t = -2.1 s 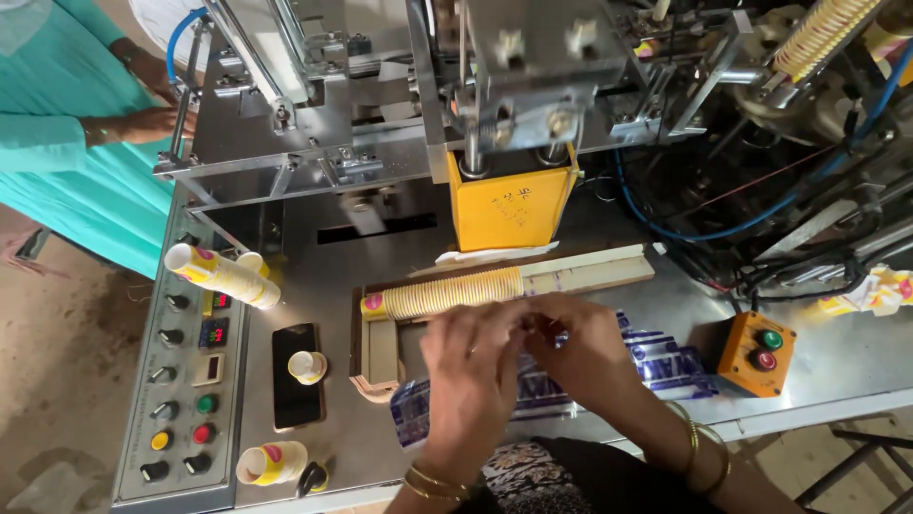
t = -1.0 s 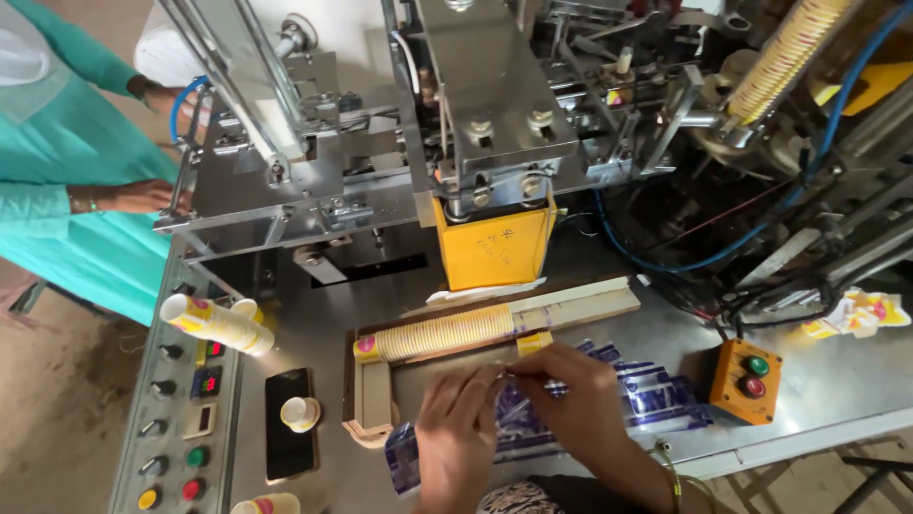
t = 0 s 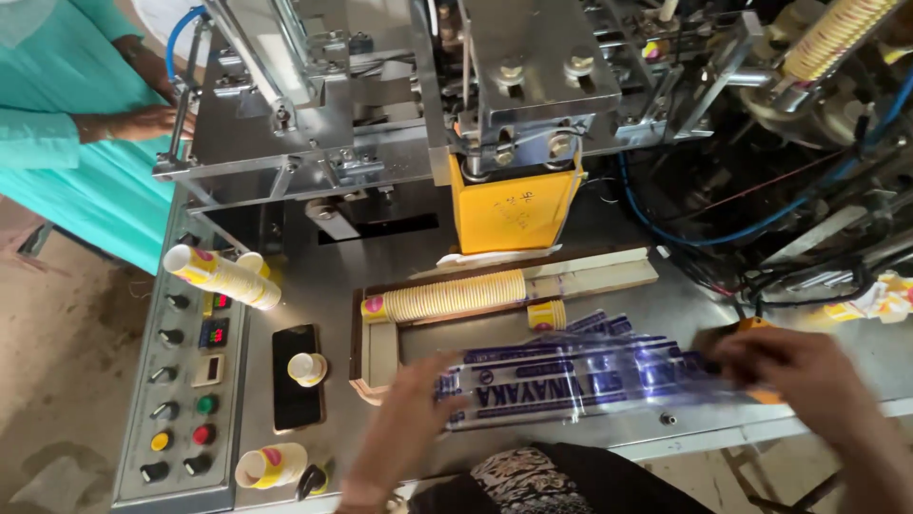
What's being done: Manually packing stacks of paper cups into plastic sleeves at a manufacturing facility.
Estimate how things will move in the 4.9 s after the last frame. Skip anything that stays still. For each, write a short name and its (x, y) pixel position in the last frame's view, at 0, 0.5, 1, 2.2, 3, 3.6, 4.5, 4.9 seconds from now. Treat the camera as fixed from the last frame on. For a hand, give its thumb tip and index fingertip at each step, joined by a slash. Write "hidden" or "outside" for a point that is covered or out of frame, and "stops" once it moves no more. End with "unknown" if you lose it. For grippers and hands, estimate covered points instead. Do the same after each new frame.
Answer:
long stack of yellow paper cups: (444, 297) (442, 301) (446, 290) (660, 454) outside outside outside outside
clear plastic sleeve with blue print: (599, 374) (548, 359) (533, 360) (645, 307) (555, 369) outside outside outside
left hand: (470, 413)/(458, 362) (382, 323)/(382, 289) (378, 323)/(381, 295) (590, 300)/(577, 259) (565, 457)/(546, 419) outside outside outside
right hand: (726, 350)/(711, 348) (519, 306)/(515, 306) (523, 314)/(521, 324) (643, 269)/(664, 263) (684, 426)/(684, 419) outside outside outside

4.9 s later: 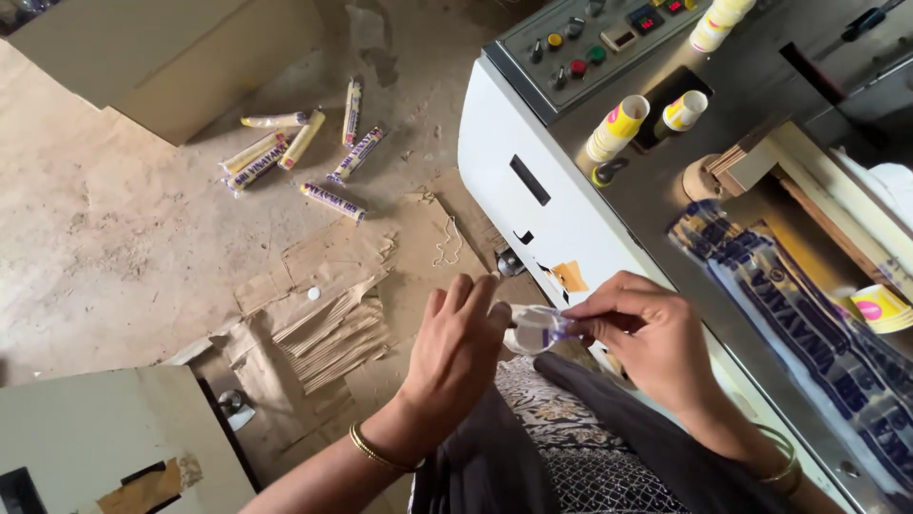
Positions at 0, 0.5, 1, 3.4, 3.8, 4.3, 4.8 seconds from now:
clear plastic sleeve with blue print: (539, 330) (528, 345) (555, 326) hidden hidden hidden hidden
short stack of yellow paper cups: (882, 307) (882, 307) (882, 307) (882, 307) (863, 307) (836, 290) (772, 175)
left hand: (493, 329)/(500, 299) (521, 311)/(542, 319) (545, 325)/(563, 323) (686, 333)/(722, 336) (809, 332)/(835, 340) (814, 301)/(834, 284) (766, 184)/(803, 167)
right hand: (579, 324)/(571, 311) (550, 359)/(540, 359) (566, 339)/(566, 320) outside outside outside (819, 380)/(820, 365)

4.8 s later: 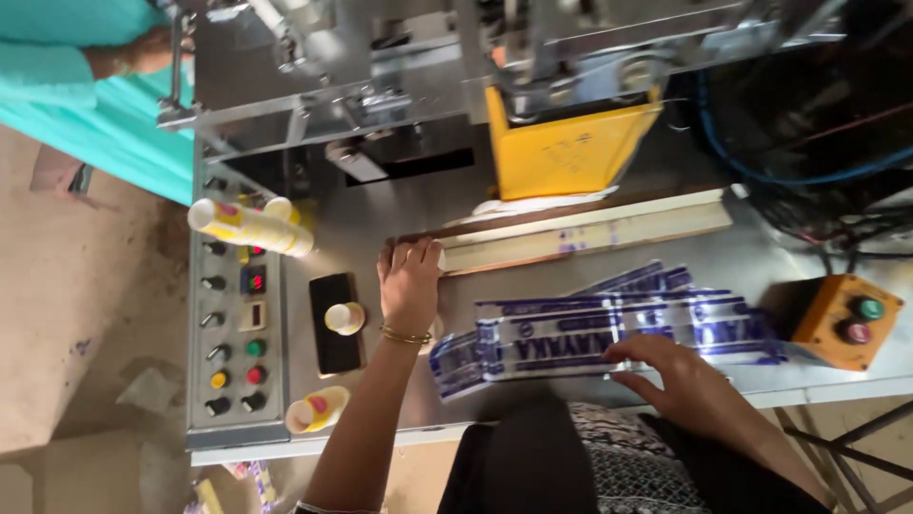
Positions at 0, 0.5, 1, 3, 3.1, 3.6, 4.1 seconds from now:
short stack of yellow paper cups: (437, 258) (401, 253) (401, 253) hidden hidden hidden hidden
yellow paper cup: (344, 318) (344, 318) (325, 310) hidden hidden hidden hidden
left hand: (442, 267)/(441, 240) (396, 303)/(372, 263) (353, 300)/(330, 274) outside outside outside unknown
right hand: (615, 375)/(607, 352) (438, 339)/(440, 300) (444, 333)/(444, 311) unknown

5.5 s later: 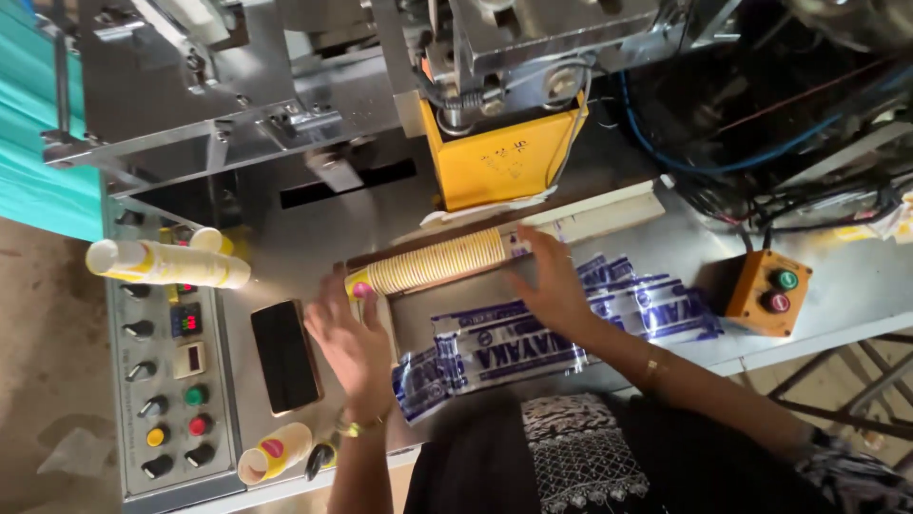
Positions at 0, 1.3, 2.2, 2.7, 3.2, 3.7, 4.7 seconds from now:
clear plastic sleeve with blue print: (549, 331) (559, 328) (329, 380) (175, 399) (469, 356) (562, 373) (539, 382)
left hand: (382, 303)/(354, 279) (527, 380)/(501, 322) (182, 413)/(168, 413) (93, 505)/(69, 472) (452, 427)/(499, 415) (446, 406)/(471, 398) (413, 386)/(427, 375)
right hand: (510, 281)/(519, 240) (637, 286)/(638, 283) (489, 392)/(453, 352) (489, 394)/(452, 354) (497, 384)/(531, 274) (638, 340)/(628, 326) (649, 330)/(647, 323)

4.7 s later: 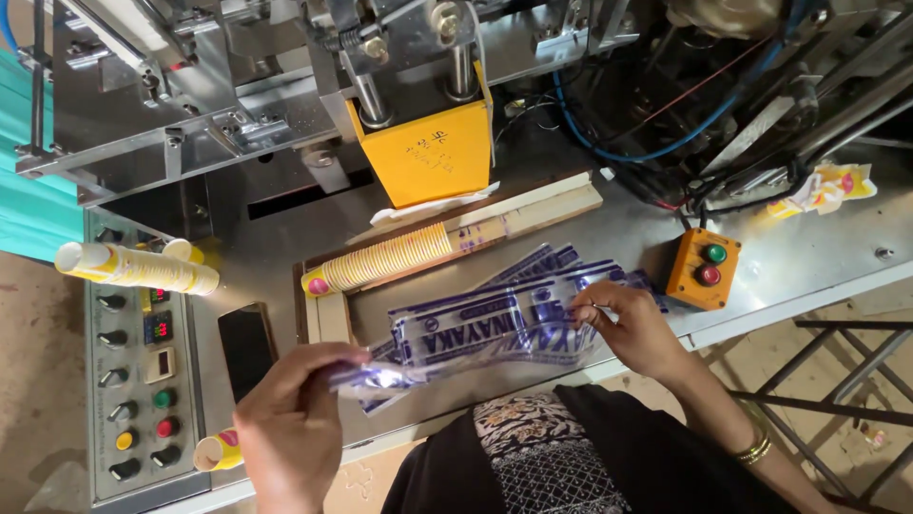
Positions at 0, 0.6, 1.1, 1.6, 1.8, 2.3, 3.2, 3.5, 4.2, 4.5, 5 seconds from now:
clear plastic sleeve with blue print: (464, 360) (467, 342) (480, 373) (469, 325) (471, 359) (505, 340) (428, 309) (436, 267) (520, 329) (522, 341) (577, 313)
left hand: (331, 360)/(343, 349) (353, 383)/(340, 390) (477, 350)/(465, 364) (451, 350)/(447, 323) (466, 348)/(461, 332) (479, 344)/(475, 335) (397, 302)/(391, 304) (473, 307)/(461, 313) (504, 344)/(499, 330) (496, 347)/(493, 338) (472, 315)/(464, 289)
right hand: (577, 312)/(575, 306) (563, 301)/(569, 283) (486, 366)/(482, 345) (497, 347)/(489, 338) (484, 358)/(486, 338) (490, 355)/(486, 324) (503, 350)/(497, 349) (513, 311)/(519, 284) (556, 325)/(556, 308) (560, 326)/(555, 315) (635, 276)/(624, 275)

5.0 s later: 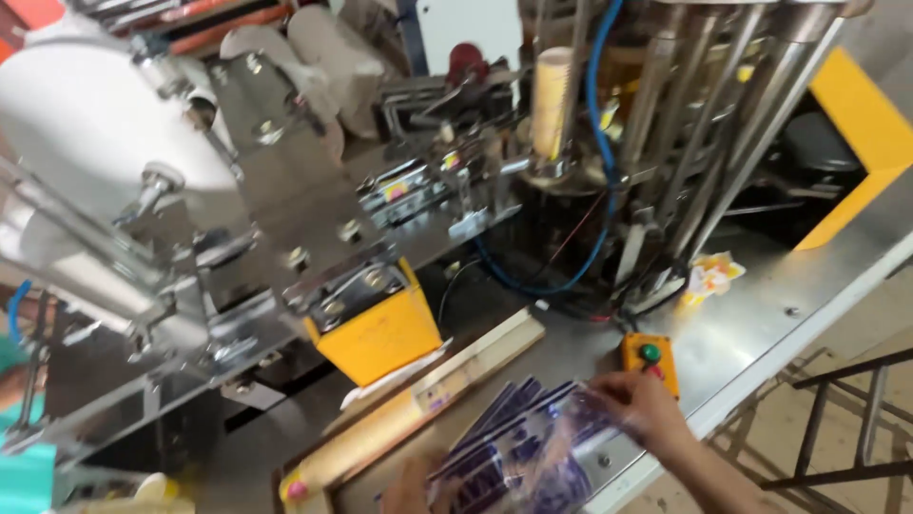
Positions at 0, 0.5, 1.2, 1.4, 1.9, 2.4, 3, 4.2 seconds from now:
long stack of yellow paper cups: (354, 445) (354, 445) (354, 445) (354, 445) (354, 445) (335, 448) (333, 447) (353, 450)
clear plastic sleeve with blue print: (549, 450) (561, 426) (570, 413) (569, 418) (541, 460) (524, 467) (517, 468) (504, 482)
medium stack of yellow paper cups: (551, 103) (556, 96) (492, 261) (477, 300) (444, 385) (423, 398) (416, 411) hidden
left hand: (456, 478)/(443, 451) (564, 110)/(508, 54) (575, 35)/outside (561, 153)/(561, 103) (452, 407)/(461, 370) (417, 415)/(415, 376) (429, 412)/(409, 384) outside
right hand: (587, 399)/(579, 400) (577, 409)/(569, 406) (586, 393)/(578, 391) (584, 392)/(575, 389) (555, 405)/(544, 407) (445, 398)/(447, 387) (439, 407)/(448, 403) (480, 441)/(475, 444)

